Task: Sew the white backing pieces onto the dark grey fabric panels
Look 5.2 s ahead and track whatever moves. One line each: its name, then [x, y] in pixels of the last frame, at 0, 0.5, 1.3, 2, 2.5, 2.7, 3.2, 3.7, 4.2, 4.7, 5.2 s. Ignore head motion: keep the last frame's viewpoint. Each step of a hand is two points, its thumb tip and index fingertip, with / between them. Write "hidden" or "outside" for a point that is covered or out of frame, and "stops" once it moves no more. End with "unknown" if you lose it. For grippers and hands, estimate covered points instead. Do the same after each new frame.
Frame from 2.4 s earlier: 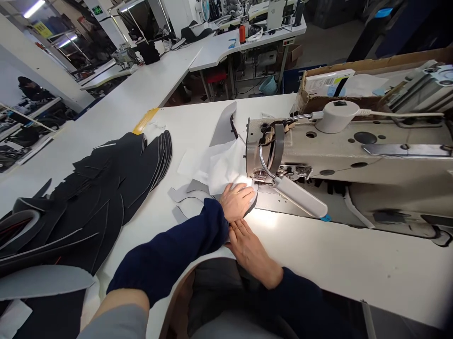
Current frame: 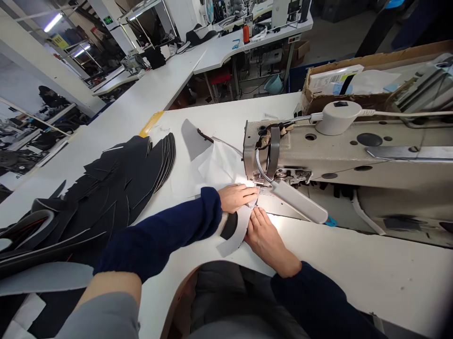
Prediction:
grey fabric panel with white backing: [219, 173] [219, 173] [219, 173] [219, 172] [218, 171] [218, 171] [218, 171] [218, 171] [218, 166] [217, 165] [211, 164]
left hand: [245, 201]/[255, 197] [249, 203]/[249, 202] [240, 198]/[251, 201] [246, 199]/[252, 199] [250, 196]/[255, 196] [250, 193]/[255, 193] [250, 191]/[256, 193] [253, 194]/[255, 194] [251, 185]/[253, 185] [249, 183]/[254, 183] [249, 185]/[247, 177]
right hand: [242, 229]/[246, 213] [252, 228]/[245, 216] [240, 229]/[231, 224] [254, 219]/[252, 209] [255, 215]/[254, 206] [254, 213]/[255, 203] [234, 229]/[236, 216] [239, 223]/[233, 217] [239, 213]/[232, 205] [236, 219]/[232, 212] [251, 231]/[243, 222]

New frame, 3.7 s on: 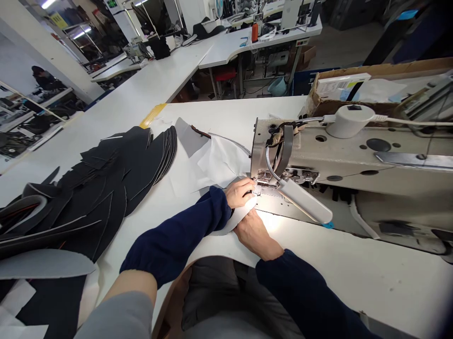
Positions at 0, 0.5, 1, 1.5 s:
grey fabric panel with white backing: [221, 168] [220, 163] [220, 162] [214, 160]
left hand: [254, 192]/[256, 192] [252, 184]/[254, 184] [250, 182]/[255, 182] [250, 183]/[249, 175]
right hand: [239, 220]/[233, 215] [239, 211]/[232, 202] [236, 217]/[231, 210] [250, 229]/[243, 220]

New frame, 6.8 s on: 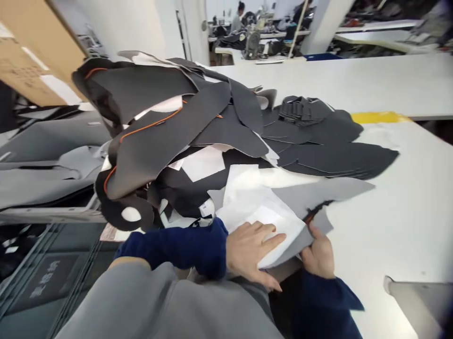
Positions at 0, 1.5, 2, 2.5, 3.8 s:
grey fabric panel with white backing: [273, 217] [265, 231] [273, 209] hidden [349, 264]
left hand: [274, 265]/[282, 228] [277, 214]/[289, 204] [341, 278]/[350, 266] unknown

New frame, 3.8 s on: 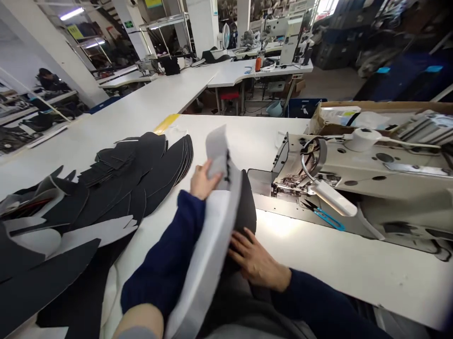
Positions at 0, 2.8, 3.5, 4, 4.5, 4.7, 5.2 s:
grey fabric panel with white backing: [214, 226] [246, 223] [246, 204] [246, 191] [246, 194] [247, 191] [247, 180]
left hand: [216, 175]/[210, 166] [262, 251]/[267, 235] [268, 226]/[271, 213] [271, 207]/[273, 199] [261, 231]/[269, 221] [265, 224]/[271, 215] [269, 208]/[273, 199]
right hand: [238, 264]/[229, 256] [241, 284]/[227, 280] [247, 264]/[238, 253] [245, 265]/[235, 251] [233, 272]/[231, 256] [231, 271]/[233, 251] [243, 253]/[247, 238]

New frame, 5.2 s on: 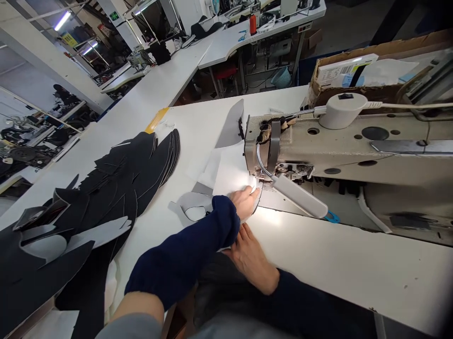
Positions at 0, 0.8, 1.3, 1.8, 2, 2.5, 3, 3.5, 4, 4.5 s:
grey fabric panel with white backing: [228, 171] [230, 168] [227, 163] [225, 165] [226, 161] [225, 163] [225, 163] [224, 165] [225, 167] [225, 163]
left hand: [252, 200]/[258, 190] [256, 198]/[257, 191] [244, 196]/[254, 197] [246, 204]/[255, 201] [238, 212]/[254, 202] [244, 209]/[252, 203] [248, 201]/[258, 198] [255, 200]/[255, 201] [247, 201]/[254, 203] [251, 199]/[254, 197]
right hand: [223, 248]/[228, 233] [230, 236]/[235, 217] [231, 232]/[235, 213] [234, 232]/[239, 212] [233, 230]/[239, 212] [233, 230]/[241, 211] [233, 226]/[238, 208] [228, 231]/[236, 214] [230, 224]/[234, 212] [235, 222]/[233, 214]

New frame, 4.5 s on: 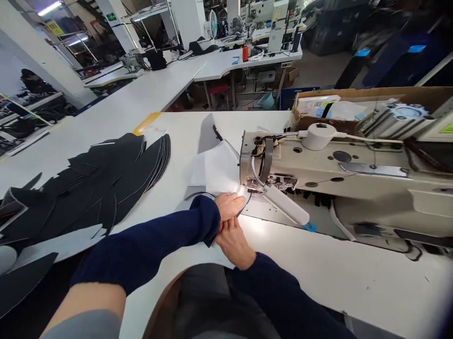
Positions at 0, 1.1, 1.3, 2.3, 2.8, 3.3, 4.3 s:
left hand: [239, 208]/[242, 206] [245, 208]/[240, 210] [243, 205]/[240, 204] [241, 206]/[243, 196] [244, 199]/[243, 197] [240, 197]/[241, 191] [238, 196]/[241, 192]
right hand: [223, 230]/[221, 222] [237, 227]/[233, 220] [239, 225]/[235, 215] [237, 232]/[234, 216] [235, 226]/[231, 214] [236, 220]/[232, 208] [231, 216]/[233, 203]

